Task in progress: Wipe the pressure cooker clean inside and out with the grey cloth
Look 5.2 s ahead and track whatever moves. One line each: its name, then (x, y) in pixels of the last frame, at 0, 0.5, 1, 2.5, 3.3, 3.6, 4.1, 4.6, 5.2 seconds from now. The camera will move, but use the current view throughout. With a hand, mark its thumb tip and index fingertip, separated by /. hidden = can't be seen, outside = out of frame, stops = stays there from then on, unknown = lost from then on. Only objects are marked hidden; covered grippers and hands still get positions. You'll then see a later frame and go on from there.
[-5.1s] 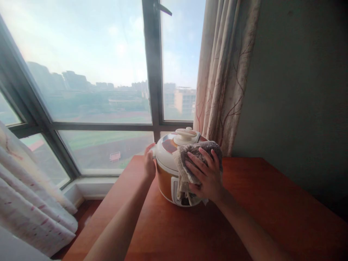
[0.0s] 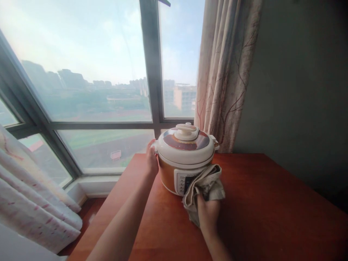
grey cloth: (203, 190) (200, 195) (200, 160) (179, 166) (182, 189) (178, 188) (166, 205) (164, 186) (162, 177)
right hand: (199, 187)/(208, 178) (199, 190)/(204, 181) (199, 167)/(198, 150) (166, 181)/(160, 173) (166, 212)/(163, 199) (174, 198)/(167, 190) (169, 209)/(157, 186) (180, 129)/(178, 125) (182, 129)/(179, 125)

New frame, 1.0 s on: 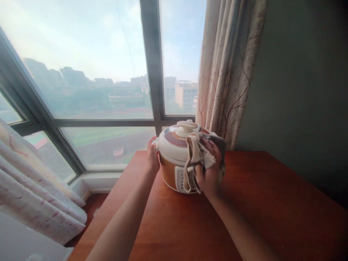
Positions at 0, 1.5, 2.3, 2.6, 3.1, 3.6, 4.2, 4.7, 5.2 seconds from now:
grey cloth: (201, 158) (180, 164) (182, 187) (178, 185) (166, 202) (164, 184) (163, 175) (158, 161) (157, 160)
left hand: (155, 143)/(156, 138) (148, 156)/(150, 155) (164, 187)/(160, 181) (170, 187)/(168, 191) (167, 195)/(173, 189) (163, 181)/(164, 176) (175, 183)/(164, 170) (162, 159)/(159, 153) (161, 157)/(161, 152)
right hand: (200, 165)/(199, 148) (167, 179)/(161, 170) (166, 209)/(163, 196) (174, 195)/(167, 188) (169, 207)/(158, 184) (181, 127)/(179, 123) (182, 127)/(179, 122) stops

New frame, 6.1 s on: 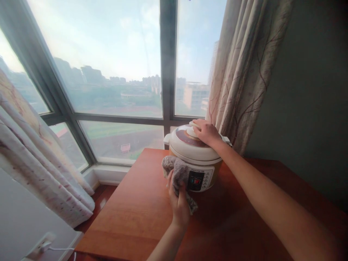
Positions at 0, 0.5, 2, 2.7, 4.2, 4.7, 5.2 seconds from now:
grey cloth: (178, 176) (177, 177) (166, 157) (182, 144) (166, 160) (163, 165) (176, 139)
left hand: (181, 180)/(176, 168) (180, 182)/(175, 170) (169, 157)/(172, 155) (198, 164)/(196, 145) (169, 141)/(172, 145) (162, 163)/(167, 163) (189, 153)/(193, 135)

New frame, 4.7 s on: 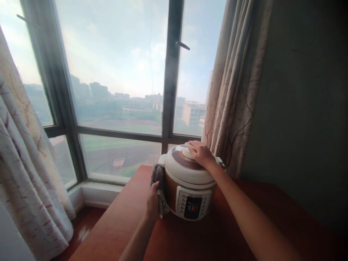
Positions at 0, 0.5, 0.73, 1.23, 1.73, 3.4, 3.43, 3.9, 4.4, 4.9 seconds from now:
grey cloth: (159, 185) (174, 159) (173, 153) (168, 164) (162, 175) hidden hidden hidden hidden (169, 156)
left hand: (159, 182)/(164, 182) (185, 173)/(190, 156) (177, 149)/(179, 142) unknown

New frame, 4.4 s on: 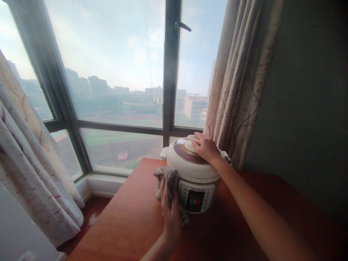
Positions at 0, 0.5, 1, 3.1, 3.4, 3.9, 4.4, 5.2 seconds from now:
grey cloth: hidden (169, 148) (161, 157) stops
white and brown cooker lid: (194, 156) (194, 156) (194, 156) (291, 189) (284, 223) (275, 231) (273, 233) (271, 231)
right hand: (193, 141)/(193, 134) (193, 141)/(193, 133) (193, 141)/(192, 135) (279, 163)/(282, 159) (271, 194)/(272, 187) (261, 203)/(263, 197) stops

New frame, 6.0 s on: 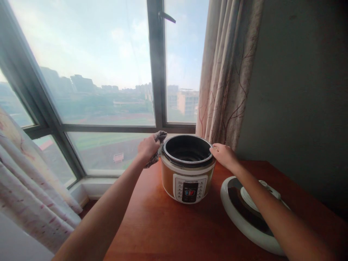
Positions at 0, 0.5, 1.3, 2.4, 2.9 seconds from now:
grey cloth: (156, 149) (161, 146) (164, 141) hidden (158, 112)
orange inner pot with black lining: (188, 150) (188, 150) (188, 146) (187, 136) (187, 121)
gold and white pressure cooker body: (187, 180) (187, 180) (187, 172) (187, 162) (187, 162)
left hand: (159, 139)/(157, 139) (171, 144)/(165, 142) (169, 141)/(168, 138) unknown
right hand: (212, 148)/(211, 148) (211, 149)/(210, 150) (208, 146)/(207, 147) (206, 136)/(206, 135) (215, 114)/(215, 110)

